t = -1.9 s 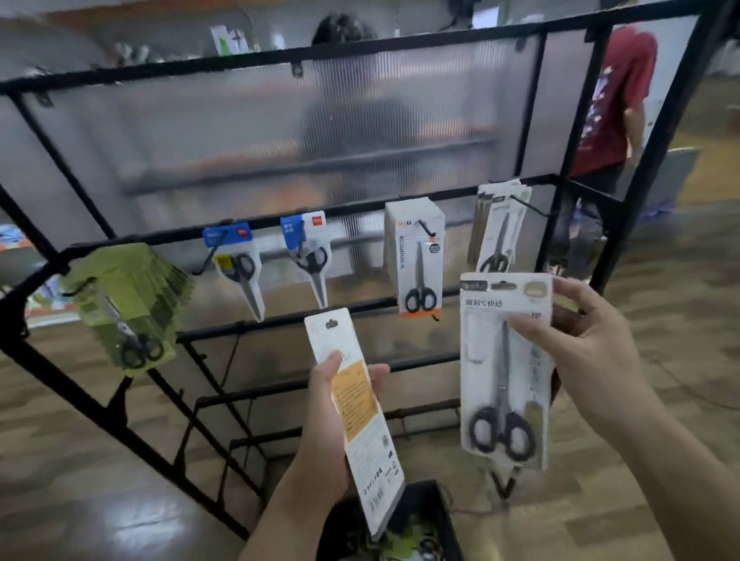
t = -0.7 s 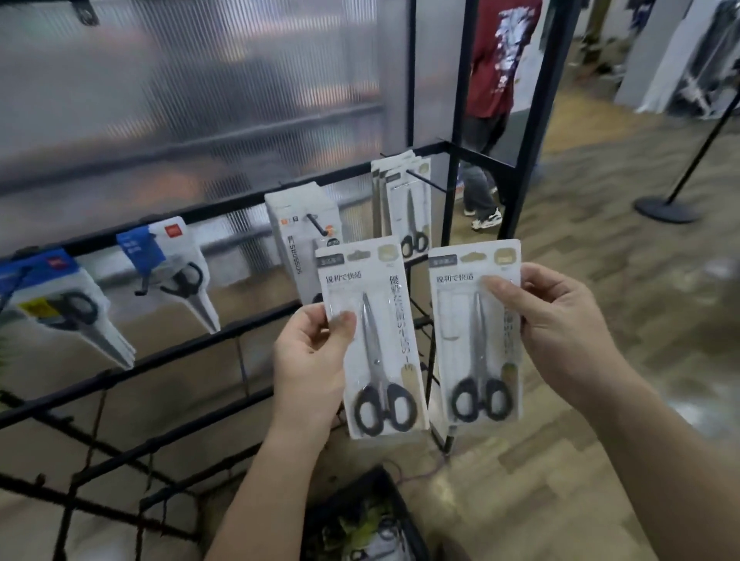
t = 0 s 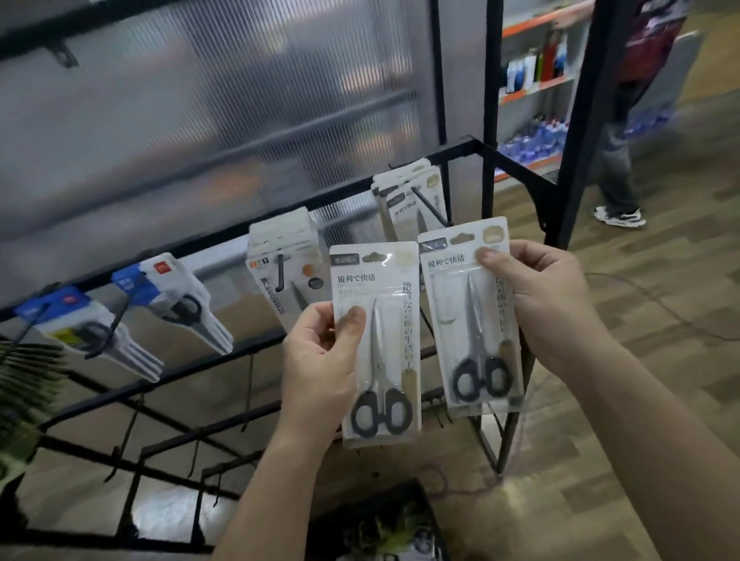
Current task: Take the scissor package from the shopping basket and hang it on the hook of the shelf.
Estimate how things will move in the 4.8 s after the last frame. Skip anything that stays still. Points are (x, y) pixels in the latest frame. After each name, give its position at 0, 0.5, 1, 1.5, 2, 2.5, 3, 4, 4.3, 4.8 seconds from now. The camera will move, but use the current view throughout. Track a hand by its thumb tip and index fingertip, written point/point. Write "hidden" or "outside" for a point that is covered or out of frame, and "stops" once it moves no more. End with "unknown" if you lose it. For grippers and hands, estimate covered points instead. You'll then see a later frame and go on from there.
white carded scissors package: (472, 318) (471, 292) (469, 293) (445, 264) (417, 219) (415, 206) (415, 206) hidden hidden hidden
white carded scissors package: (378, 344) (387, 325) (390, 319) (397, 327) (405, 322) (457, 313) (458, 306) (416, 238) (420, 229) (420, 229)
left hand: (360, 308)/(363, 310) (370, 298)/(374, 297) (371, 296)/(375, 297) (379, 303)/(382, 306) (387, 295)/(388, 297) (440, 279)/(439, 283) (448, 268)/(448, 273) (406, 209)/(405, 236) (412, 240)/(395, 249) (254, 431)/(244, 385)
right hand: (482, 250)/(476, 255) (465, 228)/(464, 237) (464, 224)/(466, 251) (445, 206)/(447, 236) (423, 181)/(431, 216) (447, 210)/(454, 206) (481, 224)/(472, 228) (474, 261)/(466, 253) (454, 290)/(450, 271) (334, 404)/(333, 350)

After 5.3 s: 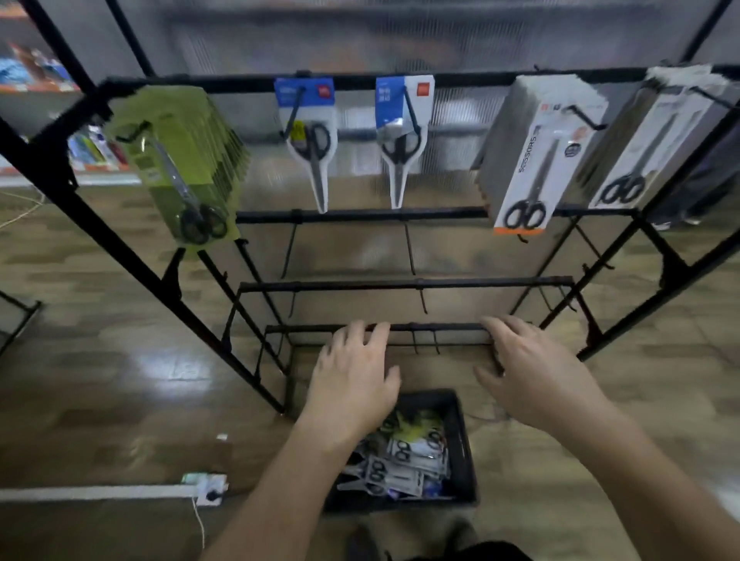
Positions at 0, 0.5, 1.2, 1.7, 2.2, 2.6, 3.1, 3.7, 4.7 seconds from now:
white carded scissors package: (419, 453) (419, 453) (419, 453) (403, 465) (416, 466) (417, 468) (428, 449) (432, 457) (421, 457)
white carded scissors package: (393, 477) (393, 477) (393, 477) (398, 479) (399, 479) (398, 462) (408, 461) (395, 466) (368, 459)
left hand: (396, 358)/(385, 317) (395, 448)/(380, 403) (390, 473)/(378, 450) (384, 491)/(382, 464) (380, 487)/(380, 484) (377, 457)/(378, 456) (387, 444)/(391, 439) (389, 470)/(391, 460) (387, 486)/(386, 471)
right hand: (472, 358)/(478, 308) (495, 462)/(493, 411) (411, 474)/(413, 438) (424, 466)/(410, 449) (430, 457)/(425, 456) (421, 448)/(421, 456) (439, 435)/(432, 428) (438, 451)/(442, 442) (433, 461)/(431, 450)

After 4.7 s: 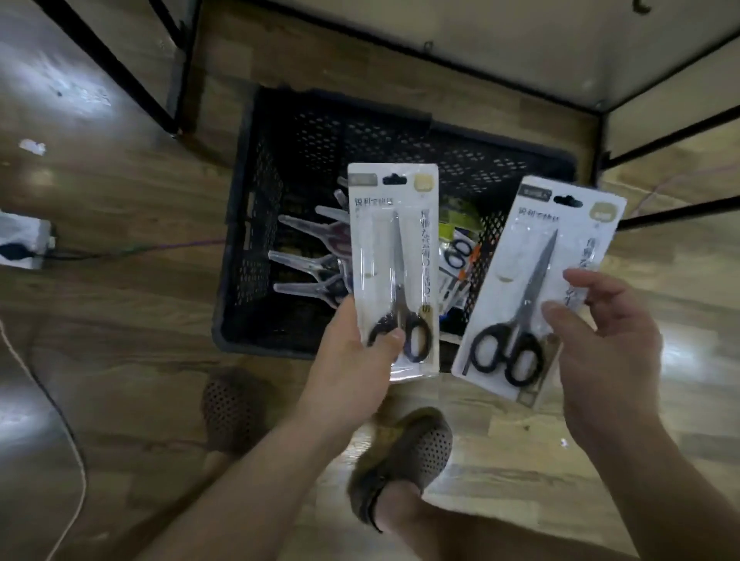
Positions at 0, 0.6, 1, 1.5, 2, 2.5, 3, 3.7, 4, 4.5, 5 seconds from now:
white carded scissors package: (539, 289) outside hidden hidden hidden hidden hidden hidden hidden hidden hidden
white carded scissors package: (395, 271) (516, 281) hidden hidden hidden hidden hidden hidden hidden hidden hidden
left hand: (395, 330)/(401, 296) (512, 368)/(514, 306) unknown
right hand: (544, 303)/(565, 275) outside unknown

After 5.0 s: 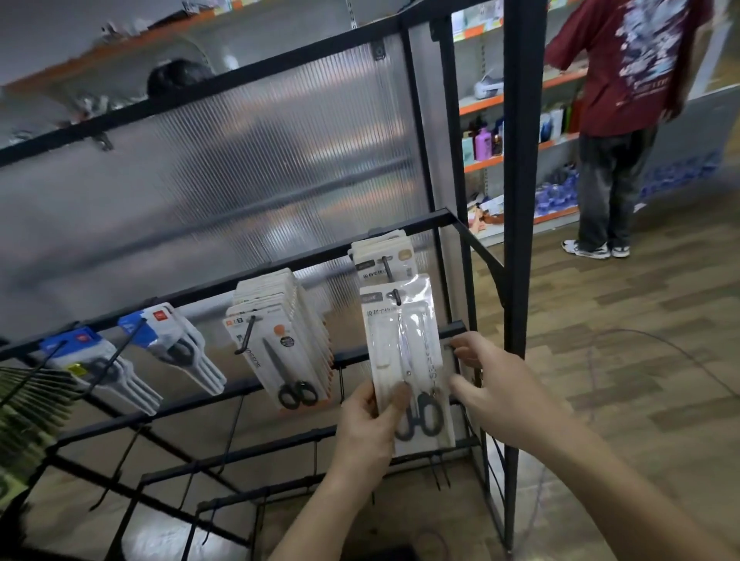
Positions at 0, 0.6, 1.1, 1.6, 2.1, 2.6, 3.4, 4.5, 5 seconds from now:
white carded scissors package: (407, 364) (394, 304) (398, 303) (398, 303) (398, 303) (398, 303) hidden hidden hidden
left hand: (408, 384)/(406, 376) (391, 313)/(383, 326) (316, 383)/(311, 361) outside/(78, 549) outside outside outside outside outside
right hand: (446, 369)/(445, 334) (438, 379)/(437, 335) (354, 404)/(357, 346) outside/(193, 526) outside outside outside outside outside

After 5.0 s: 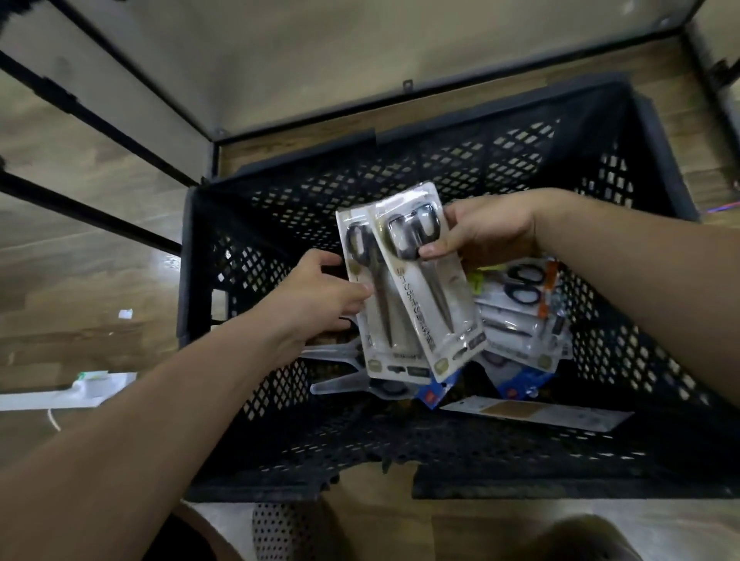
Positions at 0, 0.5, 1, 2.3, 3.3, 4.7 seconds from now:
white carded scissors package: (431, 281) (431, 250) (437, 249) (450, 249) (414, 272) (434, 203)
white carded scissors package: (377, 301) (343, 282) (327, 239) (347, 244) (289, 217) (313, 216)
left hand: (374, 287)/(341, 256) (329, 272)/(324, 206) (312, 243)/(287, 191) (325, 289)/(340, 268) (300, 278)/(313, 252) (311, 276)/(324, 239)
right hand: (426, 259)/(403, 257) (428, 223)/(411, 223) (436, 225)/(417, 223) (439, 206)/(426, 217) (444, 252)/(437, 256) (440, 268)/(432, 269)

